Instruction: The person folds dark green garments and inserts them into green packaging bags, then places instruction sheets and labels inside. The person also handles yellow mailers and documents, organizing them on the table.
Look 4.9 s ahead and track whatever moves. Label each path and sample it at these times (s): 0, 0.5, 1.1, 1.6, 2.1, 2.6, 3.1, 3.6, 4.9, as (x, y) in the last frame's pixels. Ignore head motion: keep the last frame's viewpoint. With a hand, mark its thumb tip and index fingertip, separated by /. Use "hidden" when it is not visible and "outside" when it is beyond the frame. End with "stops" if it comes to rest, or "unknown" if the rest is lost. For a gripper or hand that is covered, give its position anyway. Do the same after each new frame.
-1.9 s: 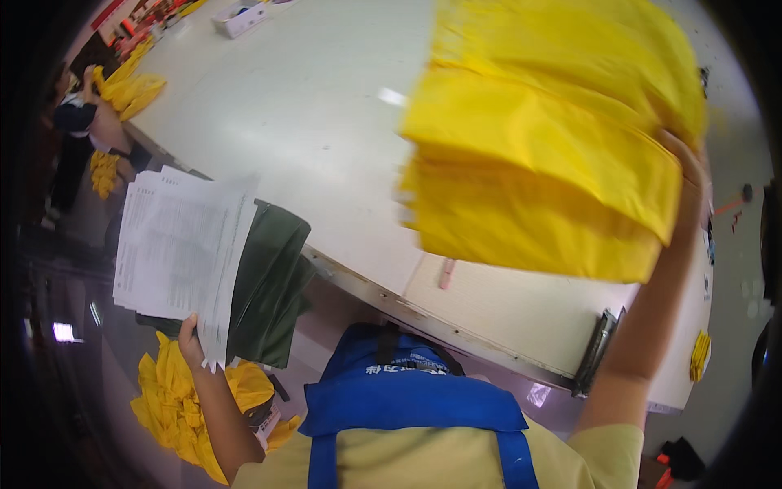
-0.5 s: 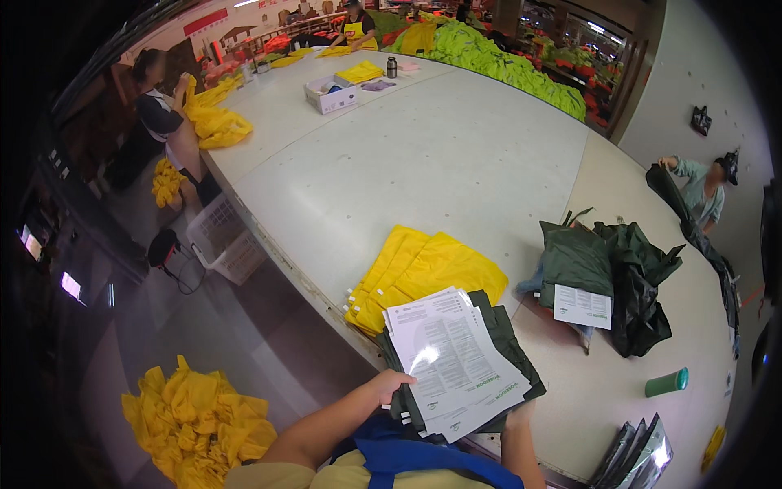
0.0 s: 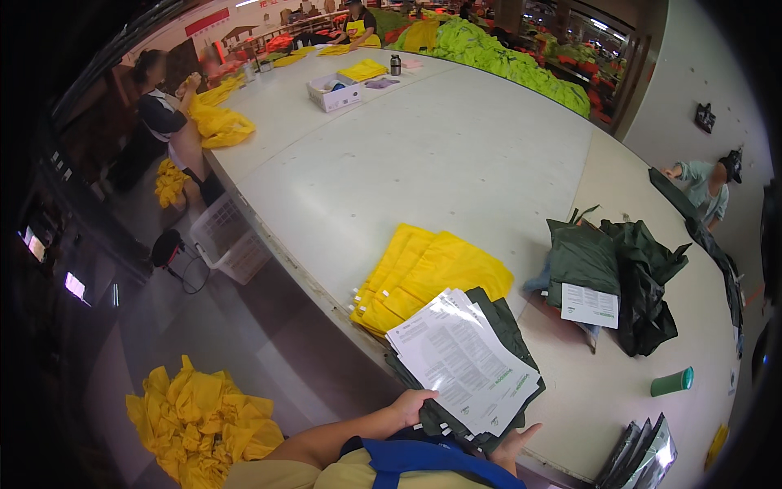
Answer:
stack of dark green bags with sheets: (464, 364) (463, 365) (472, 379) (674, 412) hidden (677, 461) stops
stack of packaged green garments: (640, 456) (640, 456) (640, 456) (640, 456) (640, 456) (592, 482) (625, 482) (642, 456) (627, 445)
stack of printed instruction sheets: hidden hidden hidden hidden (675, 436) (675, 436) (675, 436) (675, 436) (667, 479)
left hand: (437, 392)/(447, 394) (437, 398)/(444, 403) (368, 353)/(397, 359) (618, 363)/(637, 355) (601, 447)/(589, 438) (600, 465)/(586, 463) (628, 462)/(616, 471) (630, 436)/(620, 433) (601, 424)/(593, 429)
right hand: (538, 420)/(511, 400) (482, 411)/(491, 399) (498, 426)/(506, 414) (657, 476)/(660, 466) unknown

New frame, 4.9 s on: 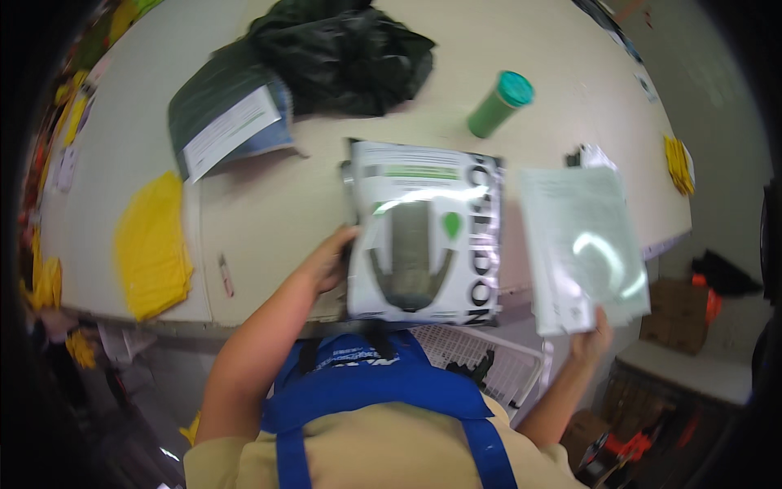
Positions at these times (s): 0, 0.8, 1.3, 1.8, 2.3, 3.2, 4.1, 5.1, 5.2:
stack of yellow fabric bags: (153, 247) (158, 243) (176, 232) (160, 241) (115, 250) stops
stack of packaged green garments: (424, 235) (513, 224) stops
stack of printed instruction sheets: (584, 248) (406, 289) (181, 302) (160, 278) (172, 249) (161, 245) stops
dark green bag with inserted sheet: (226, 108) (226, 108) (226, 108) (226, 108) (226, 108) (186, 89) (196, 91) (189, 96) (185, 104)
blue denim pouch: (271, 132) (271, 132) (271, 132) (271, 132) (271, 132) (241, 115) (234, 121) (208, 124) (205, 137)
black pen: hidden hidden hidden hidden hidden hidden hidden (168, 156) (144, 190)
left hand: (361, 227)/(379, 231) (153, 249)/(132, 250) (155, 258)/(146, 256) (138, 260)/(136, 244) (116, 240)/(104, 220) (168, 146)/(170, 138) (188, 150)/(192, 139) (188, 153)/(193, 136) (185, 163)/(190, 147)
right hand: (599, 308)/(601, 294) (505, 416)/(560, 373) (252, 368)/(271, 331) (211, 322)/(229, 298) (204, 291)/(214, 285) unknown

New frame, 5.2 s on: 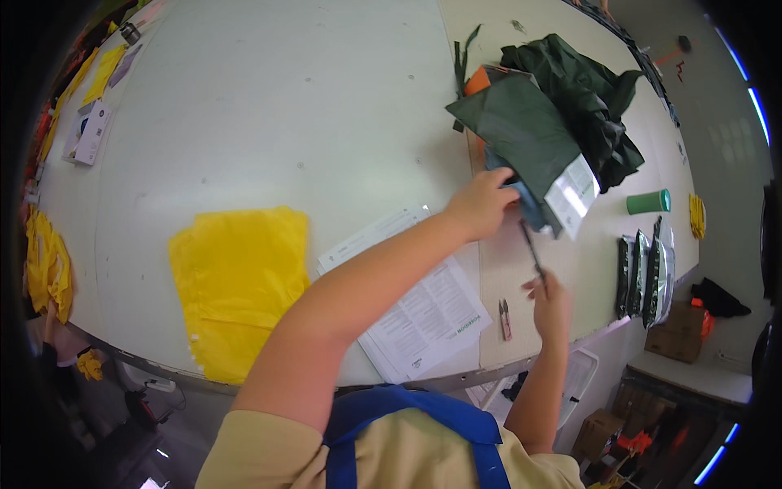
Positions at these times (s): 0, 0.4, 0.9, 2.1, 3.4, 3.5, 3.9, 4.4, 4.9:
dark green bag with inserted sheet: (528, 141) (531, 167) stops
blue denim pouch: (513, 181) (501, 211) stops
black pen: (533, 253) (502, 295) (474, 294) (491, 272) stops
bundle of yellow garments: outside outside outside outside (323, 476) (322, 478) (313, 475) (305, 474) (302, 480)
black strap: hidden hidden hidden hidden (380, 464) (386, 468) (374, 469) (357, 469) (338, 469)
left hand: (497, 207)/(514, 192) (352, 354)/(339, 320) (373, 331)/(355, 289) (248, 393)/(224, 379) (373, 466)/(377, 468) (380, 471)/(382, 470) (351, 467)/(354, 460) (326, 471)/(330, 465) (348, 481)/(358, 481)
right hand: (539, 278)/(536, 271) (480, 311)/(479, 305) (469, 277)/(477, 271) (306, 373)/(293, 350) (298, 350)/(286, 313) (301, 350)/(289, 318) (301, 368)/(290, 340) (302, 371)/(291, 344) (298, 357)/(285, 331)

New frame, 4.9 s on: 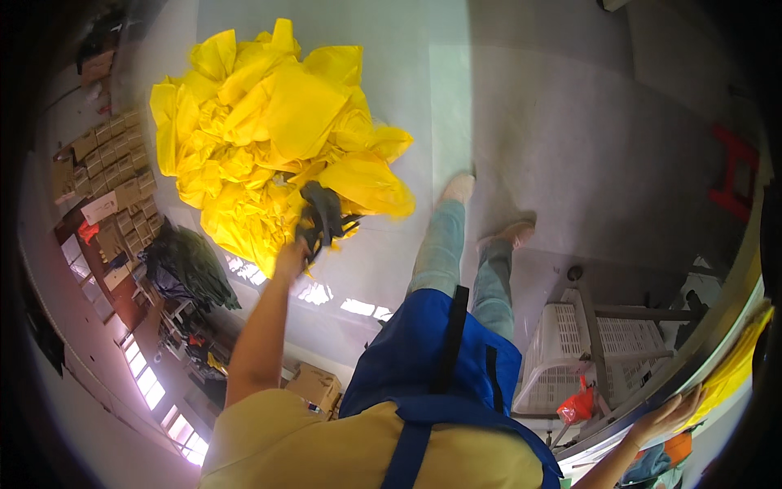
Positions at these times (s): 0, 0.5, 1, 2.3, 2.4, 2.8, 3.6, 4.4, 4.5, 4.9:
bundle of yellow garments: (271, 147) (278, 196) hidden (388, 137) stops
black strap: (323, 218) (431, 282) (747, 245) (424, 93) (424, 93) (424, 93) (424, 93) (424, 93) (424, 93) hidden
small white garment label: hidden hidden hidden (420, 105) (422, 105) (413, 129) (413, 138) (411, 137) (411, 137) (406, 130)
left hand: (304, 240)/(307, 253) (406, 244)/(402, 274) (747, 243)/(722, 273) (423, 111)/(417, 109) (422, 113)/(417, 111) (419, 147)/(415, 142) (422, 153)/(409, 134) (424, 152)/(405, 130) (424, 151)/(406, 130) (431, 186)/(418, 152)
right hand: (680, 396)/(703, 384) (659, 381)/(684, 374) (652, 392)/(680, 382) (667, 416)/(688, 406) (667, 417)/(688, 407) (661, 415)/(690, 400) (692, 398)/(713, 389) (704, 383)/(724, 377) (704, 385)/(724, 379) (661, 396)/(683, 387)

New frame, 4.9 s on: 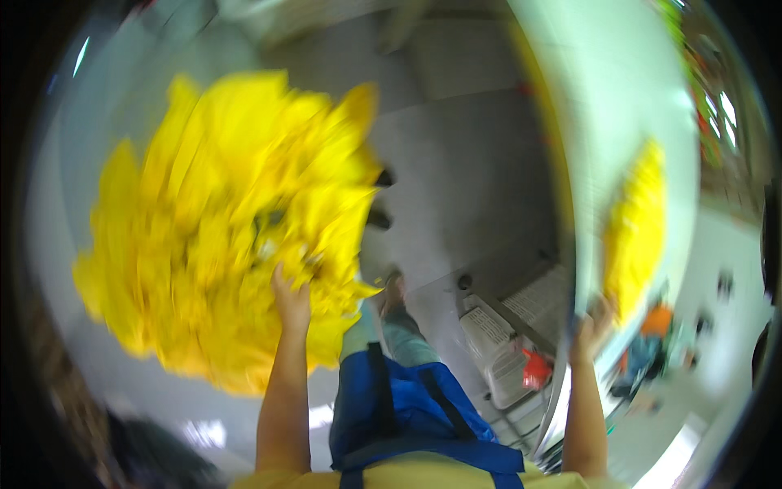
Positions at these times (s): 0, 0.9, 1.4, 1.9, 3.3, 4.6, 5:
stack of yellow fabric bags: (635, 230) (655, 243) (659, 249) (678, 266) (679, 252) stops
stack of printed instruction sheets: hidden (652, 359) (672, 339) stops
yellow fabric zipper bag: hidden (662, 236) (665, 238) (679, 252) (675, 231) (685, 243) (675, 247)
printed instruction sheet: hidden (610, 331) (616, 347) (603, 354) (642, 359) (627, 318) (628, 304)
left hand: (305, 284)/(283, 262) (594, 291)/(615, 264) (608, 278)/(615, 256) (619, 299)/(635, 282) (646, 230)/(642, 225) (652, 262)/(647, 258) (635, 283)/(631, 279)
right hand: (587, 316)/(602, 296) (579, 369)/(583, 380) (589, 389)/(585, 387) (584, 397)/(583, 395) (620, 384)/(619, 377) (626, 344)/(622, 341) (622, 305)/(618, 302)

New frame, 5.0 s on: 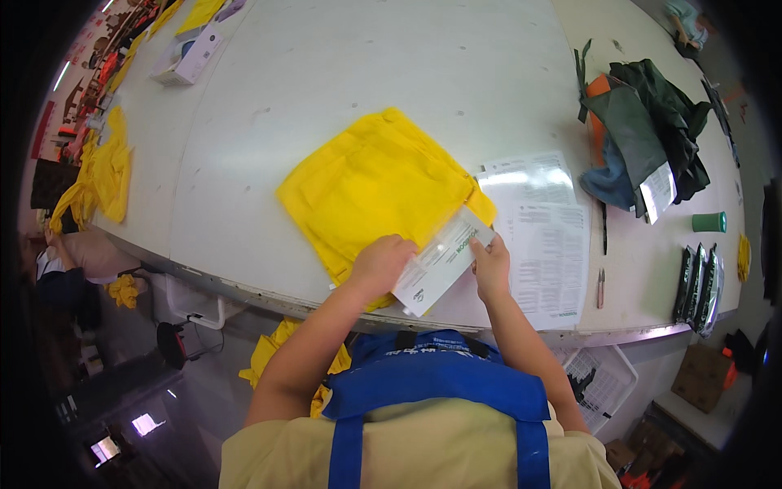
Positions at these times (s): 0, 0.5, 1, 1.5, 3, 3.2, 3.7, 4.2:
yellow fabric zipper bag: (381, 202) (382, 213) (255, 221) (240, 241) stops
yellow fabric zipper bag: hidden (309, 182) (309, 182) (381, 196) (390, 207) (394, 224) (269, 222) (249, 238)
printed instruction sheet: (442, 259) (428, 246) (274, 220) (260, 222) (260, 222) (260, 222) hidden hidden
printed instruction sheet: (547, 265) (547, 265) (546, 267) (562, 276) (468, 251) (453, 262) (284, 246) (280, 225)
left hand: (409, 257)/(410, 254) (391, 251)/(392, 249) (254, 242)/(245, 236) (391, 247)/(389, 225) (415, 245)/(410, 246) (414, 251)/(411, 249) (226, 244)/(227, 244) (332, 242)/(322, 217)
right hand: (473, 239)/(474, 235) (455, 227)/(459, 216) (550, 313)/(580, 318) (570, 318)/(597, 321) (499, 241)/(495, 228) (478, 236)/(475, 224) (415, 240)/(423, 216) (565, 267)/(596, 258)

